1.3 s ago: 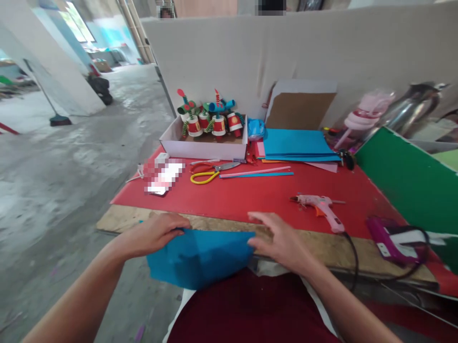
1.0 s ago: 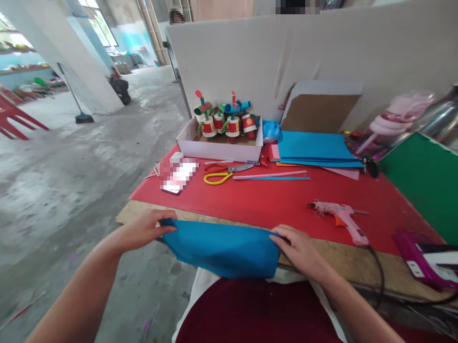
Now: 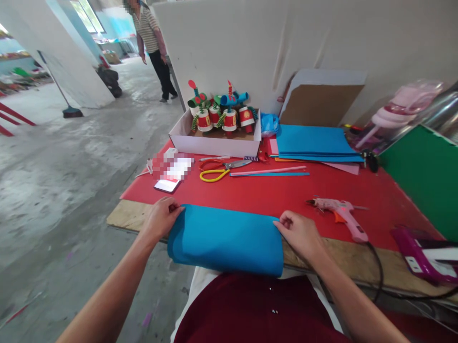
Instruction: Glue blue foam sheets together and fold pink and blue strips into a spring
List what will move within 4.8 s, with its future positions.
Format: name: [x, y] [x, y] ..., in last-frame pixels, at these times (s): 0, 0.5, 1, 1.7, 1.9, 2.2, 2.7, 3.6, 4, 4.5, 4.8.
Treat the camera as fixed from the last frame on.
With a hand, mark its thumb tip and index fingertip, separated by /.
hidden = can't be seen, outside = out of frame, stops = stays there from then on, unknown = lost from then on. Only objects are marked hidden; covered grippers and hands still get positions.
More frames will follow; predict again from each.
blue foam sheet: [226, 241] [218, 241] [223, 240] [227, 242] [225, 232] [222, 232] [222, 255] [222, 233] [218, 234] [228, 245] [217, 237]
left hand: [183, 205]/[178, 210] [185, 203]/[183, 201] [225, 243]/[225, 209] [231, 260]/[230, 215] [206, 246]/[211, 215] [193, 243]/[202, 215] [291, 202]/[303, 189] [284, 187]/[294, 182] [282, 186]/[291, 183] [237, 172]/[251, 165] [245, 242]/[250, 218]
right hand: [275, 221]/[281, 227] [254, 232]/[245, 220] [235, 243]/[239, 213] [240, 274]/[240, 220] [246, 261]/[240, 220] [258, 257]/[241, 226] [257, 279]/[242, 244] [236, 261]/[243, 228] [236, 261]/[241, 228] [262, 265]/[267, 223] [246, 248]/[247, 220]

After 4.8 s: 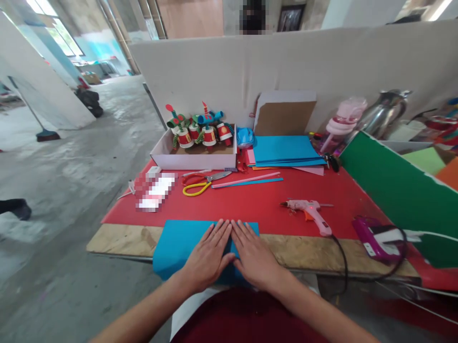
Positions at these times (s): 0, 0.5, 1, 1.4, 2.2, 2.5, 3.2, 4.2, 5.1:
blue foam sheet: [200, 248] [210, 254] [204, 253] [218, 251] [215, 253] [211, 247] [207, 260] [208, 256] [208, 245]
left hand: [227, 249]/[231, 225] [191, 245]/[192, 217] [252, 256]/[258, 234] [218, 248]/[220, 219] [214, 256]/[216, 228] [199, 254]/[201, 227] [140, 274]/[137, 275] [165, 271]/[164, 276] [168, 260]/[163, 258]
right hand: [229, 255]/[229, 227] [241, 263]/[247, 227] [310, 216]/[300, 207] [226, 260]/[228, 219] [223, 273]/[220, 231] [233, 273]/[224, 232] [274, 281]/[263, 282] [253, 277]/[262, 293] [254, 270]/[258, 263]

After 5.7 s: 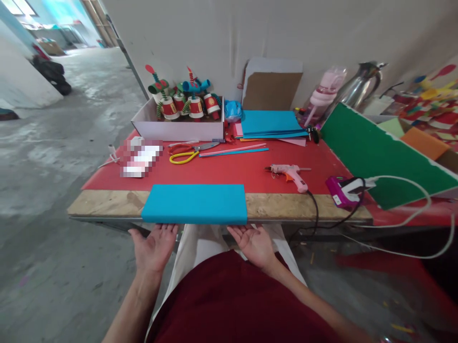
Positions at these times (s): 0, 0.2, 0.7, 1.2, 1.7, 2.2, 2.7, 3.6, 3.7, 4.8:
pink hot glue gun: [291, 172] [291, 172] [291, 172] [291, 172] [291, 172] [291, 172] [291, 172] [267, 155] [262, 151] [168, 180]
blue foam sheet: [195, 205] [197, 205] [198, 214] [192, 224] [193, 207] [197, 202] [195, 201] [199, 201] [200, 201] [193, 205]
left hand: [127, 225]/[161, 207] [134, 216]/[165, 204] [146, 223]/[161, 222] [133, 252]/[125, 236] [138, 225]/[126, 226] [152, 203]/[148, 199] [224, 230]/[228, 213] stops
right hand: [249, 217]/[241, 213] [253, 216]/[243, 214] [262, 223]/[252, 227] [256, 242]/[242, 236] [243, 223]/[241, 228] [243, 200]/[248, 210] [243, 201]/[248, 210] unknown

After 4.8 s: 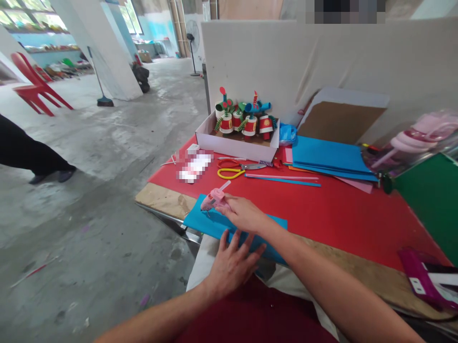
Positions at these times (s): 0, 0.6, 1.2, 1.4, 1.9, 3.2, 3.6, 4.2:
pink hot glue gun: [215, 199] [206, 200] [207, 199] [215, 201] [211, 199] [228, 205] [235, 208] [247, 212]
right hand: [217, 206]/[215, 203] [206, 208]/[212, 203] [211, 207]/[216, 203] [216, 207]/[221, 204] [215, 208]/[219, 204] [232, 214]/[231, 210] [239, 217]/[237, 214] [251, 221]/[248, 216]

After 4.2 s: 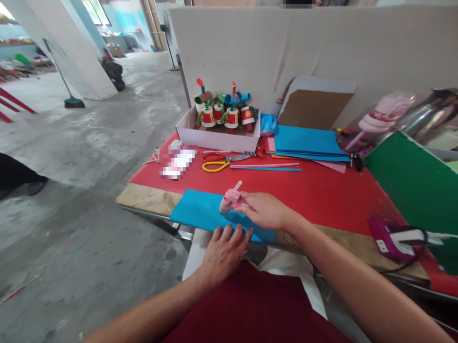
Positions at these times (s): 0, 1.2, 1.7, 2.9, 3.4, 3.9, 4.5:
pink hot glue gun: [232, 199] [256, 205] [269, 208] [288, 215] [350, 207] [333, 193] [337, 197]
blue foam sheet: [220, 215] [220, 215] [220, 215] [221, 215] [220, 215] [231, 210] [220, 218]
left hand: [243, 247]/[251, 229] [243, 248]/[251, 230] [242, 247]/[251, 231] [239, 246]/[250, 231] [239, 248]/[249, 233] [203, 200]/[209, 191] [218, 186]/[216, 200]
right hand: [236, 207]/[234, 203] [262, 214]/[254, 210] [277, 218]/[265, 210] [298, 224]/[290, 220] [341, 211]/[341, 218] [333, 193]/[325, 199] [264, 177]/[247, 204]

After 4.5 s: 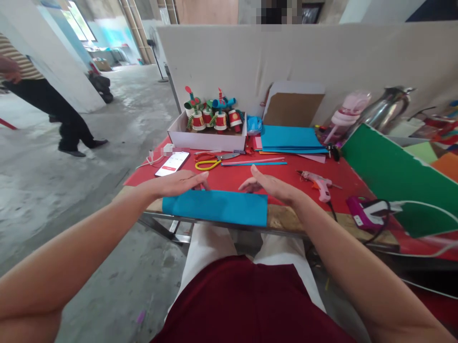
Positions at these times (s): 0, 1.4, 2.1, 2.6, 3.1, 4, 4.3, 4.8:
pink hot glue gun: [319, 182] [319, 182] [319, 182] [319, 182] [319, 182] [320, 179] [322, 171] [331, 170]
blue foam sheet: [215, 207] [218, 209] [217, 210] [216, 210] [246, 205] stops
left hand: [210, 175]/[210, 191] [185, 210]/[189, 206] [210, 229]/[221, 228] [162, 215]/[169, 210] [225, 170]/[230, 165] [291, 148]/[291, 146] [290, 149]/[290, 147] [288, 148]/[286, 150]
right hand: [250, 164]/[238, 192] [253, 219]/[253, 219] [246, 232]/[240, 231] [267, 225]/[265, 226] [320, 211]/[316, 222] [325, 199]/[319, 189] [332, 186]/[321, 180] [339, 186]/[330, 179]

